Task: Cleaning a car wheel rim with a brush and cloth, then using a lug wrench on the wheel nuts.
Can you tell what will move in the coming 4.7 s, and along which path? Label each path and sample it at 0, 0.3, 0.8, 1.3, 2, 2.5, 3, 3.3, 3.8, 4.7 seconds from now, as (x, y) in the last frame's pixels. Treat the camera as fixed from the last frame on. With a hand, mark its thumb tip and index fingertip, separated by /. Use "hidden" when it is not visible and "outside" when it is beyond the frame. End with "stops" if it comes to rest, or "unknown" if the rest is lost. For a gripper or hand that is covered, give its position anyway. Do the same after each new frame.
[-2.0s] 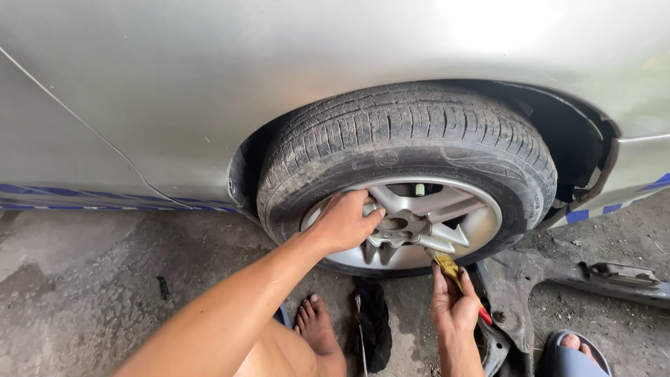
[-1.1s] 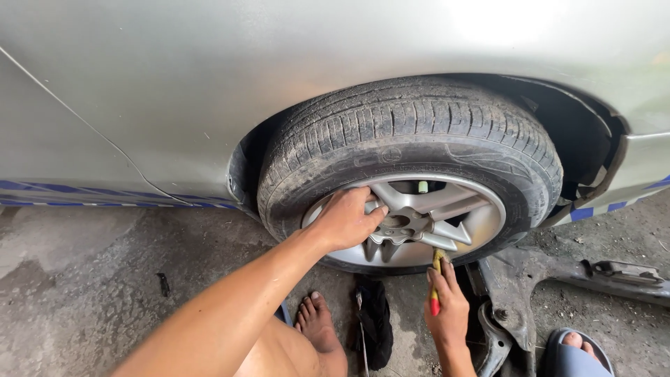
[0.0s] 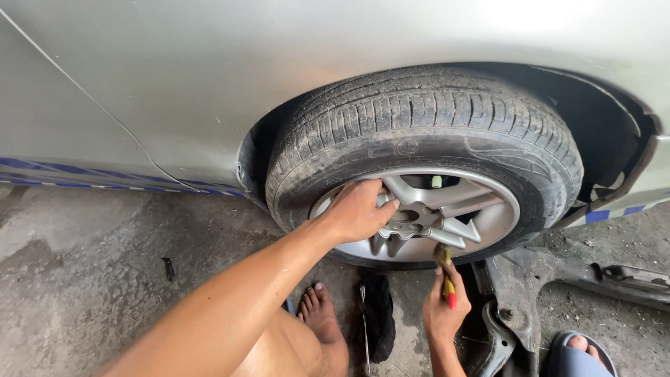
yellow paintbrush with red tip: (447, 275) (427, 276) (430, 266) (421, 271) (431, 260) (431, 265) (433, 264) (442, 270) (424, 267) (423, 269)
left hand: (397, 203)/(394, 198) (397, 204)/(401, 200) (397, 206)/(391, 208) (394, 181)/(385, 210) (406, 190)/(393, 211) (398, 187)/(386, 212) (400, 197)/(390, 206) (395, 204)/(377, 210) (373, 179)/(361, 194) (374, 182)/(361, 195)
right hand: (440, 272)/(443, 263) (422, 269)/(422, 267) (425, 259)/(421, 256) (419, 264)/(418, 261) (426, 252)/(424, 249) (424, 253)/(424, 252) (426, 256)/(424, 254) (440, 258)/(440, 260) (415, 260)/(416, 256) (413, 264)/(413, 258)

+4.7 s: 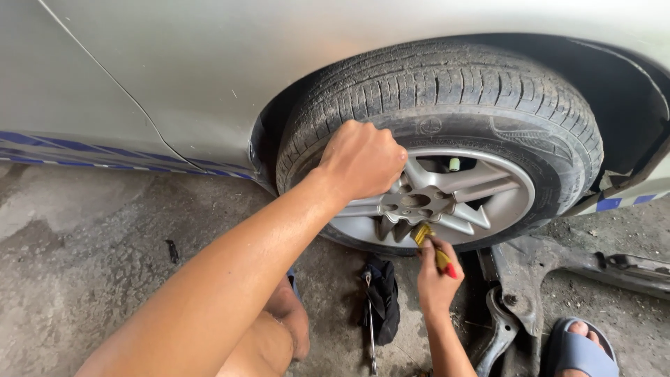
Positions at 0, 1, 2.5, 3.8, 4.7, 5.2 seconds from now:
yellow paintbrush with red tip: (435, 249) (406, 262) (404, 249) (411, 251) (388, 257) (370, 271)
left hand: (392, 159)/(378, 172) (388, 155)/(381, 170) (389, 162)/(373, 172) (391, 161)/(374, 172) (386, 160)/(373, 171) (371, 151)/(375, 175)
right hand: (426, 244)/(426, 238) (404, 270)/(396, 256) (396, 246)/(396, 240) (406, 244)/(405, 241) (380, 253)/(380, 246) (362, 275)/(359, 265)

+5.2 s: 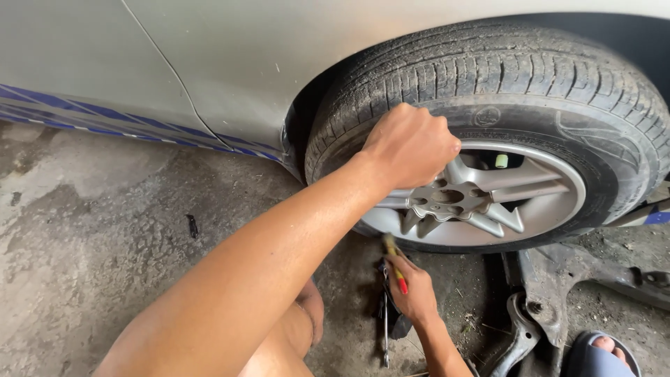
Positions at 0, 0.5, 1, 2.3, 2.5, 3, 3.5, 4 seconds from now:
yellow paintbrush with red tip: (396, 264) (395, 239) (406, 242) (402, 234) (407, 236) (407, 232) (411, 236) (410, 240)
left hand: (418, 139)/(420, 165) (427, 145)/(423, 162) (434, 150)/(419, 163) (434, 151)/(414, 164) (434, 156)/(413, 167) (432, 157)/(412, 167) (430, 161)/(416, 163) (432, 153)/(420, 164)
right hand: (387, 268)/(385, 257) (387, 237)/(381, 233) (400, 241)/(398, 232) (395, 224)/(395, 216) (403, 223)/(400, 215) (404, 221)/(398, 214) (407, 225)/(403, 217) (402, 234)/(398, 228)

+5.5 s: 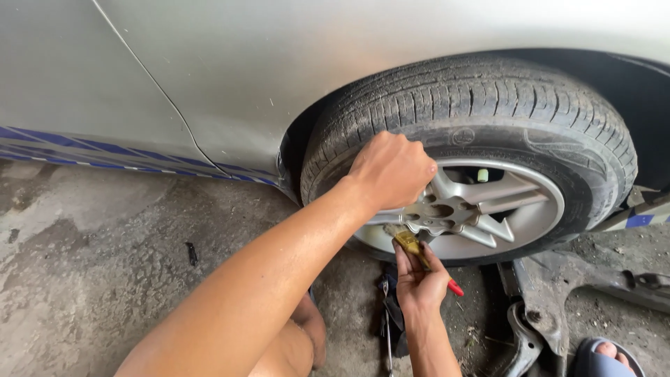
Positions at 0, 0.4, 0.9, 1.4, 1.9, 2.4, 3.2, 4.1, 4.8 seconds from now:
yellow paintbrush with red tip: (423, 259) (416, 248) (387, 250) (395, 241) (402, 245) (404, 243) (402, 261) (372, 262) (409, 228)
left hand: (406, 165)/(406, 183) (407, 165)/(403, 182) (415, 169)/(400, 181) (417, 167)/(404, 180) (417, 169)/(403, 180) (417, 169)/(402, 180) (406, 162)/(405, 177) (400, 159)/(402, 182) (420, 175)/(401, 181)
right hand: (425, 250)/(420, 244) (407, 240)/(402, 236) (377, 239)/(378, 234) (385, 229)/(381, 221) (402, 238)/(399, 229) (403, 235)/(399, 229) (393, 255)/(393, 246) (363, 257)/(361, 243) (400, 214)/(393, 210)

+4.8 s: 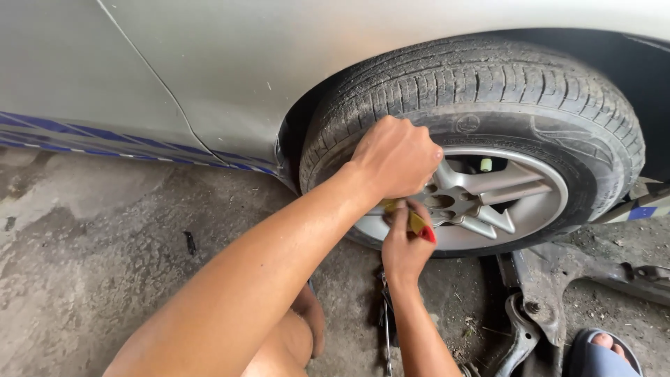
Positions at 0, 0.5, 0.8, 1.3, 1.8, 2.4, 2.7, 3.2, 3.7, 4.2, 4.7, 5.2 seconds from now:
yellow paintbrush with red tip: (412, 219) (382, 230) (380, 230) (404, 220) (417, 222) (395, 213) (408, 212) (424, 230) (391, 226) (399, 234) (412, 240) (419, 223)
left hand: (426, 164)/(406, 171) (428, 162)/(408, 168) (426, 163)/(406, 169) (426, 167)/(407, 169) (433, 167)/(406, 169) (450, 167)/(409, 170) (448, 164)/(411, 168) (439, 166)/(407, 166) (449, 164)/(408, 169) (459, 167)/(404, 173) (398, 164)/(390, 175) (370, 203)/(363, 198)
right hand: (403, 204)/(396, 200) (381, 244)/(372, 218) (381, 247)/(375, 215) (392, 206)/(392, 200) (408, 203)/(406, 199) (404, 211)/(399, 205) (416, 206)/(412, 200) (425, 218)/(425, 210) (387, 213)/(382, 196) (394, 221)/(389, 210) (407, 237)/(398, 227) (415, 213)/(416, 206)

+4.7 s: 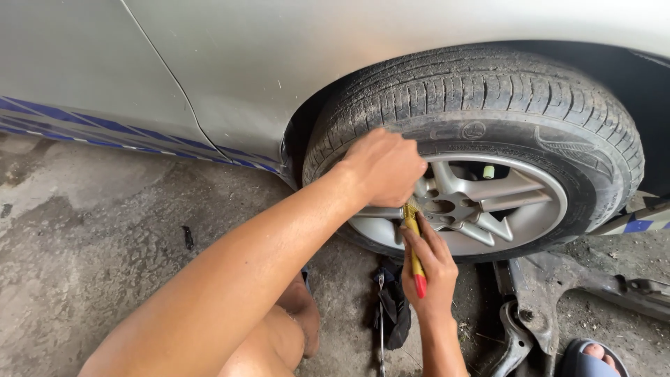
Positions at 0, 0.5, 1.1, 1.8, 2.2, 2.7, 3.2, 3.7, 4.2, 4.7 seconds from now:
yellow paintbrush with red tip: (415, 243) (422, 227) (424, 215) (427, 212) (419, 231) (424, 219) (425, 230) (428, 215) (429, 212) (418, 213)
left hand: (404, 168)/(394, 179) (373, 206)/(366, 200) (367, 198)/(361, 201) (373, 198)/(364, 205) (374, 199)/(367, 202) (366, 201)/(363, 202) (374, 201)/(365, 205) (368, 200)/(369, 202) (369, 200)/(364, 205) (372, 200)/(363, 206)
right hand: (409, 240)/(401, 230) (419, 217)/(420, 209) (415, 203)/(413, 195) (417, 205)/(412, 194) (406, 220)/(397, 212) (414, 209)/(411, 200) (415, 220)/(410, 211) (420, 205)/(414, 195) (421, 199)/(418, 190) (413, 203)/(414, 192)

